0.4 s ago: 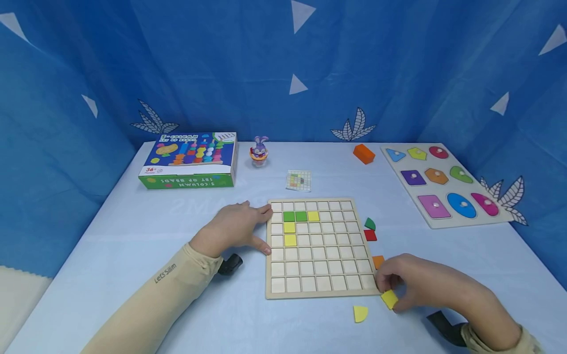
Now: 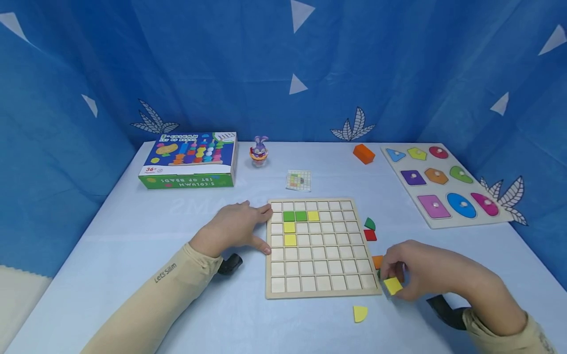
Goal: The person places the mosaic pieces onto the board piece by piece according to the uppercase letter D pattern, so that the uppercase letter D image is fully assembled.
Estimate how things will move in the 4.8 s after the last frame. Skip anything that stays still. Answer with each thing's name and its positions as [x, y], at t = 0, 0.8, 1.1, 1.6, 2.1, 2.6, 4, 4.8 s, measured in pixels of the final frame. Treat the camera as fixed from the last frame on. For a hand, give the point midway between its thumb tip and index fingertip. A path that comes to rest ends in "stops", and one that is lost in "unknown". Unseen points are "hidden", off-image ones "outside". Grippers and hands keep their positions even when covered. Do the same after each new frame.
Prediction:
yellow square tile: [393, 285] [367, 226] [346, 220] [303, 246] [292, 253] stops
right hand: [392, 296] [365, 231] [344, 225] [301, 248] [291, 259] [290, 259] [339, 244] [381, 268]

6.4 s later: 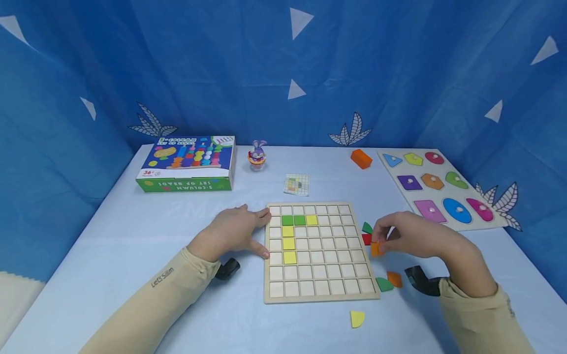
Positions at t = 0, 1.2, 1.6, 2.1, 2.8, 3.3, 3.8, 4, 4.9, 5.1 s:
orange square tile: [377, 250] [310, 244] [296, 266] [292, 270] stops
right hand: [379, 253] [311, 248] [295, 269] [291, 273] [292, 277] [293, 277] [292, 277] [293, 277] [370, 272] [389, 279]

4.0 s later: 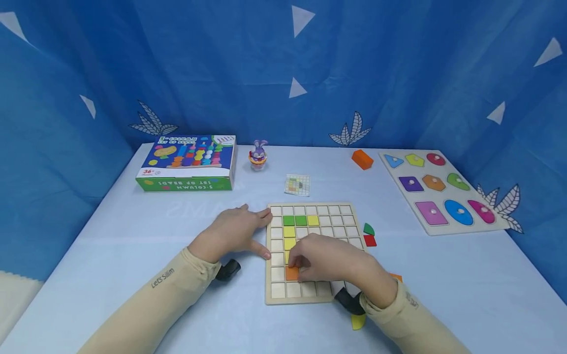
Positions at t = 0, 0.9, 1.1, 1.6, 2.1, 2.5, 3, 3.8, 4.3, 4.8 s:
orange square tile: [397, 278] [397, 278] [397, 278] [396, 281] [397, 275] [387, 255] [353, 233] [311, 268] [307, 271] [308, 272]
right hand: [294, 278] [372, 274] [391, 281] [397, 290] [399, 285] [388, 265] [352, 242] [311, 276] [307, 279] [308, 280]

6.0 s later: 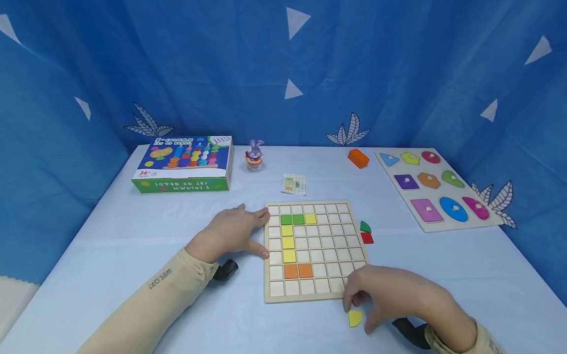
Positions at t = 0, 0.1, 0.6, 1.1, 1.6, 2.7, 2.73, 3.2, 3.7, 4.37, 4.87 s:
yellow quarter-circle tile: [354, 318] [354, 318] [355, 309] [342, 261] [328, 253] [319, 268] stops
right hand: [357, 329] [357, 329] [356, 319] [342, 271] [328, 260] [320, 273] [320, 274] [324, 266] [363, 231] stops

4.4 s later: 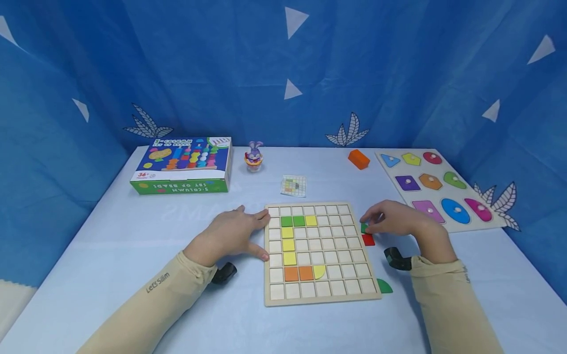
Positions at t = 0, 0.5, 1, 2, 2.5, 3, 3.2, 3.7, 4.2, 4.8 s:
green quarter-circle tile: [364, 228] [365, 229] [366, 229] [326, 230] stops
right hand: [364, 230] [364, 232] [367, 232] [328, 231] [323, 232] [324, 234] [323, 235] [326, 234] [360, 230] [370, 244]

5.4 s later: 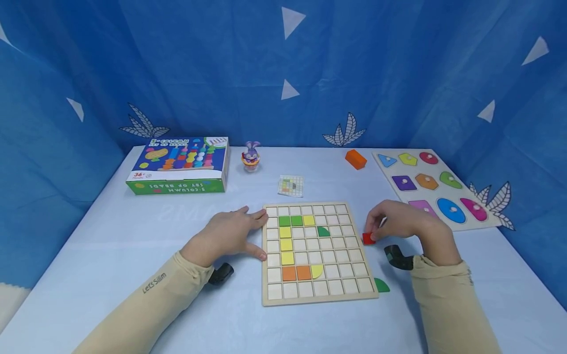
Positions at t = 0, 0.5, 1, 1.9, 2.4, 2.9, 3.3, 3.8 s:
red square tile: [368, 238] [346, 240] [329, 244] stops
green quarter-circle tile: [381, 285] [381, 285] [381, 285] [381, 285] [381, 285] [381, 285] [382, 286] [381, 268]
right hand: [370, 239] [348, 240] [330, 246] [328, 249] [347, 255] [385, 293] [384, 295] [382, 274]

